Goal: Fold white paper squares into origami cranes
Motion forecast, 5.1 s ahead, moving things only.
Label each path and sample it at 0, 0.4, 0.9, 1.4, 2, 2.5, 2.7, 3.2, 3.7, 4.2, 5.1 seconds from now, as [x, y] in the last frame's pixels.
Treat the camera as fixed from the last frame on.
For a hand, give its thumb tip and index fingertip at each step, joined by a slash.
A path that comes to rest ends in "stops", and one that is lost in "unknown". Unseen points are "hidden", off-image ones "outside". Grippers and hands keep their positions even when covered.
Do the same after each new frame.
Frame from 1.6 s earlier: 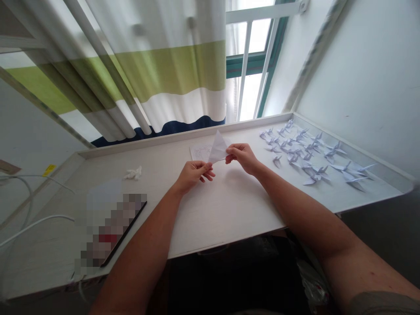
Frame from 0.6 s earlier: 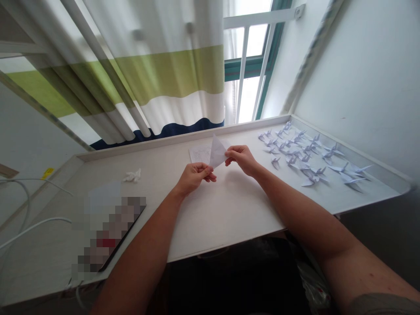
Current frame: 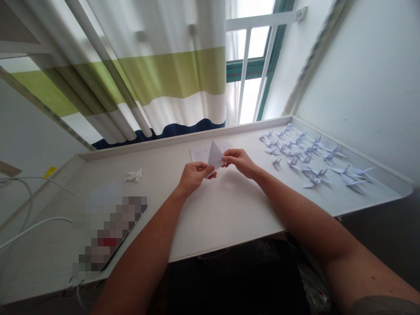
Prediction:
white origami paper being folded: [215, 157] [223, 161] [225, 160] [227, 162] [229, 162] [225, 170] [215, 162] [215, 162] [215, 164] [210, 160] [213, 164]
left hand: [219, 167]/[213, 170] [225, 176]/[221, 181] [224, 173]/[222, 181] [222, 169]/[221, 180] [223, 173]/[217, 182] [222, 171]/[220, 176] [216, 162]/[213, 168] [214, 162]/[208, 159] [212, 159]/[212, 163] [205, 154]/[205, 160] [199, 163]/[204, 161]
right hand: [220, 160]/[220, 162] [217, 165]/[218, 166] [218, 160]/[221, 165] [222, 154]/[224, 158] [224, 152]/[226, 155] [222, 147]/[222, 155] [223, 146]/[220, 156] [216, 163]/[216, 164] [213, 162]/[216, 164] [216, 159]/[218, 159] [223, 158]/[220, 157]

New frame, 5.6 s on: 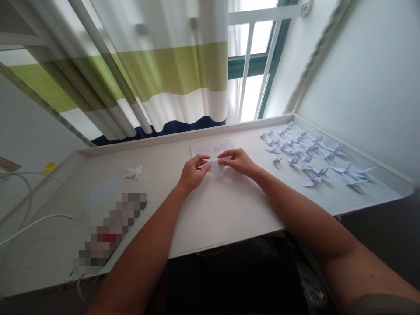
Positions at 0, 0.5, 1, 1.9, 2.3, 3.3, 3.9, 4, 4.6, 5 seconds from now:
white origami paper being folded: [215, 164] [214, 170] [216, 168] [205, 157] [210, 160] [213, 163] [212, 160] [212, 160] [214, 161] [216, 161]
left hand: [212, 166]/[210, 159] [215, 166]/[214, 167] [210, 159]/[207, 162] [206, 156]/[206, 159] [210, 155]/[211, 161] [203, 162]/[207, 159] [209, 159]/[207, 161] [209, 160]/[208, 158] [202, 160]/[207, 157] [212, 161]/[209, 159]
right hand: [217, 162]/[217, 158] [215, 167]/[216, 168] [219, 161]/[221, 165] [217, 160]/[218, 159] [215, 171]/[211, 157] [221, 159]/[222, 157] [216, 160]/[215, 163] [215, 160]/[215, 159] [220, 155]/[222, 158] [221, 154]/[219, 147]

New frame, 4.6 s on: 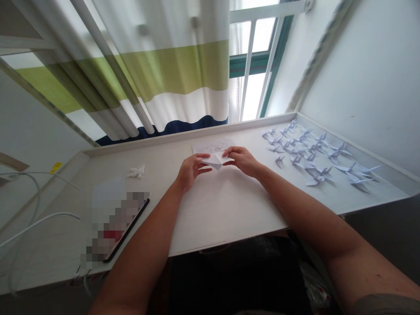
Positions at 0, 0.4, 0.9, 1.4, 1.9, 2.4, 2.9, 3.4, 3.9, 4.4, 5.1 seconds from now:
left hand: [204, 159]/[209, 156] [214, 160]/[211, 158] [211, 157]/[207, 157] [209, 153]/[207, 151] [213, 158]/[211, 152] stops
right hand: [222, 154]/[224, 157] [223, 153]/[221, 146] [223, 147]/[221, 150] [223, 151]/[219, 153] [221, 152]/[220, 146] [216, 161]/[215, 155] [217, 157]/[216, 153] [217, 156]/[216, 150] [216, 157]/[214, 155] [216, 156]/[216, 153] [215, 158]/[214, 160]

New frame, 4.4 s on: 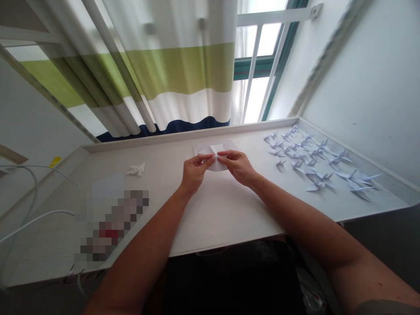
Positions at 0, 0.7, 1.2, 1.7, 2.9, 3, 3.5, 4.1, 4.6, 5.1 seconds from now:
right hand: [218, 157]/[217, 154] [216, 159]/[215, 161] [217, 160]/[216, 161] [217, 159]/[217, 161] [217, 161]/[217, 160] [217, 161]/[216, 161] [217, 161]/[215, 163] [217, 159]/[214, 160] [215, 162]/[211, 156] [213, 164]/[211, 162]

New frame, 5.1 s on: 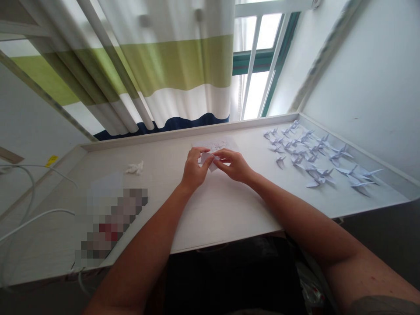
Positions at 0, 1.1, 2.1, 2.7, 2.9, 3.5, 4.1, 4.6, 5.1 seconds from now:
left hand: [212, 156]/[210, 152] [216, 162]/[213, 159] [205, 149]/[204, 155] [212, 155]/[205, 148] [210, 156]/[204, 148] [213, 158]/[208, 150] [214, 162]/[208, 153] [215, 161]/[205, 159] [214, 158]/[204, 157]
right hand: [212, 161]/[210, 159] [220, 147]/[222, 153] [218, 148]/[216, 154] [217, 154]/[217, 151] [218, 154]/[218, 150] [216, 159]/[216, 153] [214, 163]/[221, 157] [214, 157]/[218, 165] [217, 154]/[217, 157]

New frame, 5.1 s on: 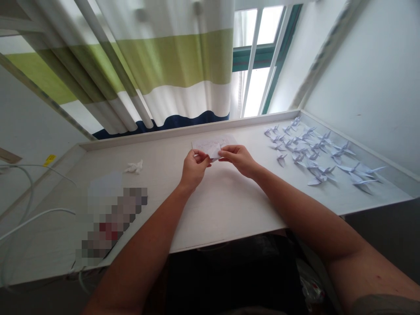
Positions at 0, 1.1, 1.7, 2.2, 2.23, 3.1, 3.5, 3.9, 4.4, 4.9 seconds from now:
white origami paper being folded: [214, 154] [216, 157] [216, 158] [222, 159] stops
left hand: [214, 156]/[203, 156] [215, 158]/[210, 158] [218, 163]/[211, 155] [218, 164]/[217, 161] [219, 164]/[218, 161] [224, 162]/[219, 163] [220, 157]/[216, 159] [222, 160]/[219, 164] stops
right hand: [217, 152]/[217, 155] [215, 163]/[213, 150] [215, 158]/[220, 156] [216, 156]/[220, 157] [216, 156]/[220, 157] [215, 160]/[218, 156] [220, 146]/[217, 147] [216, 153]/[216, 152] stops

